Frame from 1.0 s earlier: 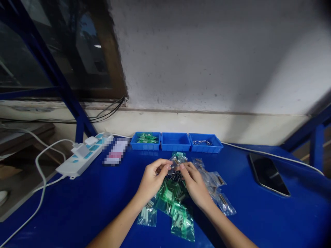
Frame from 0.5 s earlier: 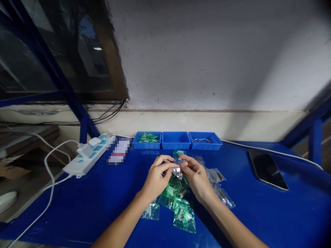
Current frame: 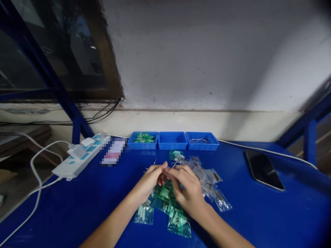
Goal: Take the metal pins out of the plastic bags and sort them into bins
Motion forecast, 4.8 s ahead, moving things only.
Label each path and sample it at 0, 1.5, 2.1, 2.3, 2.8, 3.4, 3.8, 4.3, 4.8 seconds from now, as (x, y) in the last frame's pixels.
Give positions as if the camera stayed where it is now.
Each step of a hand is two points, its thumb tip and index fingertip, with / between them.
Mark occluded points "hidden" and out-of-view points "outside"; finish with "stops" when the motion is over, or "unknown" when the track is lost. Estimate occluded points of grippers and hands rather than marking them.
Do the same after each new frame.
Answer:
small clear bag of metal pins: (168, 171) (175, 166) (171, 169) (172, 159) (174, 167) (171, 168) (175, 172) (166, 168) (175, 170)
left hand: (166, 161)/(170, 174) (167, 168)/(173, 169) (167, 163)/(170, 167) (165, 163)/(168, 163) (169, 165)/(173, 166) (168, 166)/(171, 164) (172, 172)/(177, 168) (164, 159)/(168, 167) (170, 171)/(176, 172)
right hand: (175, 177)/(166, 170) (178, 161)/(175, 171) (178, 171)/(169, 167) (175, 169)/(170, 166) (176, 166)/(174, 164) (176, 171)/(171, 167) (176, 165)/(174, 172) (174, 173)/(166, 169) (176, 165)/(174, 165)

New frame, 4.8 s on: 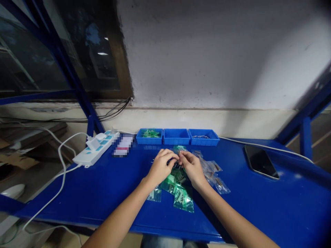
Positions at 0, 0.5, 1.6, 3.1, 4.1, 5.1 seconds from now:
small clear bag of metal pins: (179, 158) (172, 154) (173, 157) (209, 114) (177, 135) (177, 135)
green plastic bag of pins: (169, 180) (169, 180) (169, 180) (167, 172) (173, 153) (173, 151)
left hand: (175, 159)/(180, 160) (172, 149)/(174, 154) (170, 150)/(174, 153) (171, 173)/(169, 169) (167, 154)/(172, 151) (169, 153)/(172, 157)
right hand: (180, 153)/(178, 154) (176, 160)/(172, 157) (179, 161)/(174, 156) (217, 113)/(217, 105) (181, 149)/(181, 151) (180, 161)/(173, 157)

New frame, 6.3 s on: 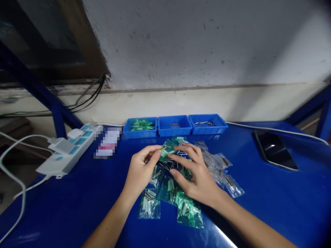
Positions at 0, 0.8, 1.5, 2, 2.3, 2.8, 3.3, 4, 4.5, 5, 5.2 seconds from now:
green plastic bag of pins: (168, 152) (164, 150) (169, 153) (175, 155) (181, 157) (174, 154) (178, 150) (181, 153) (169, 156) (179, 153) (179, 154)
left hand: (161, 152)/(163, 149) (161, 152)/(162, 146) (162, 150)/(170, 160) (171, 159)/(174, 153) (175, 166)/(181, 159) (167, 155)/(169, 154) (168, 161)/(174, 157) (173, 164)/(180, 153) (161, 149)/(168, 159) (171, 161)/(175, 156) (173, 163)/(177, 156)
right hand: (174, 168)/(168, 156) (176, 164)/(167, 155) (184, 161)/(178, 157) (182, 158)/(175, 159) (184, 150)/(176, 152) (187, 163)/(171, 154) (183, 151)/(183, 163) (185, 149)/(179, 155) (181, 162)/(172, 157) (181, 157)/(177, 160) (184, 151)/(180, 160)

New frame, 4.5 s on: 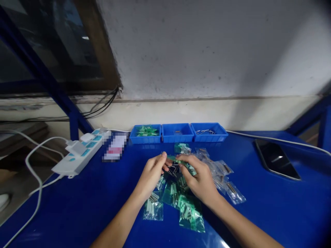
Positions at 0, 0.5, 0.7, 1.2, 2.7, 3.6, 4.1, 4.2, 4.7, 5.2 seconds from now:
green plastic bag of pins: (173, 159) (183, 156) (183, 157) (170, 162) (179, 159) (168, 160) (185, 166) (185, 167) (175, 160) (169, 155)
left hand: (166, 153)/(172, 163) (174, 164)/(178, 159) (176, 167)/(180, 159) (165, 153)/(170, 165) (165, 151)/(176, 168) (166, 154)/(168, 157) (182, 174)/(189, 165) (182, 175)/(190, 166) (163, 155)/(176, 166) (162, 153)/(164, 155)
right hand: (184, 166)/(176, 160) (184, 161)/(180, 164) (187, 155)/(183, 163) (181, 168)/(171, 161) (185, 164)/(183, 172) (178, 172)/(173, 159) (188, 154)/(179, 162) (187, 156)/(180, 160) (189, 167)/(178, 158) (183, 164)/(175, 164)

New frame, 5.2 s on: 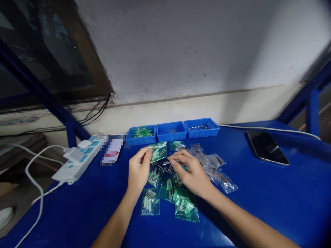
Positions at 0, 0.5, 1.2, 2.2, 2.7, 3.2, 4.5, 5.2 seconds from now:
green plastic bag of pins: (158, 152) (176, 162) (167, 162) (142, 132) stops
green plastic bag of pins: (154, 177) (154, 177) (154, 177) (154, 177) (154, 177) (154, 162) (162, 165) (169, 162)
left hand: (153, 152)/(156, 153) (164, 166)/(175, 162) (161, 156)/(164, 155) (138, 133)/(140, 132) (158, 174)/(159, 164) (156, 160)/(155, 156) (159, 158)/(163, 164) (161, 167)/(170, 163)
right hand: (173, 160)/(166, 161) (181, 154)/(178, 155) (182, 166)/(167, 162) (169, 170)/(165, 166) (173, 161)/(172, 160) (166, 170)/(164, 169) (174, 173)/(165, 175) (174, 158)/(175, 152)

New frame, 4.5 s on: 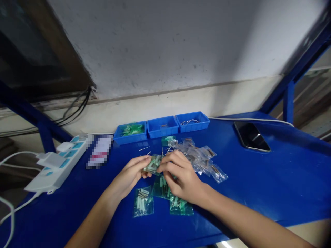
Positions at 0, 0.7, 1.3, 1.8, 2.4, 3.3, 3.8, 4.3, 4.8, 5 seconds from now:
green plastic bag of pins: (154, 164) (162, 160) (154, 162) (153, 156) (165, 158) (156, 156) (165, 157) (159, 155) (157, 156) (164, 156)
left hand: (151, 157)/(156, 162) (154, 165)/(162, 160) (147, 152)/(157, 160) (148, 155)/(147, 148) (157, 166)/(164, 162) (149, 159)/(154, 152) (152, 168)/(164, 162) (149, 160)/(157, 161) (149, 160)/(154, 154) (152, 164)/(161, 162)
right hand: (167, 170)/(158, 174) (167, 155)/(168, 149) (167, 163)/(160, 163) (159, 168)/(156, 170) (167, 151)/(166, 156) (164, 152)/(157, 163) (167, 152)/(166, 155) (171, 157)/(164, 153) (166, 154)/(159, 159) (168, 150)/(166, 154)

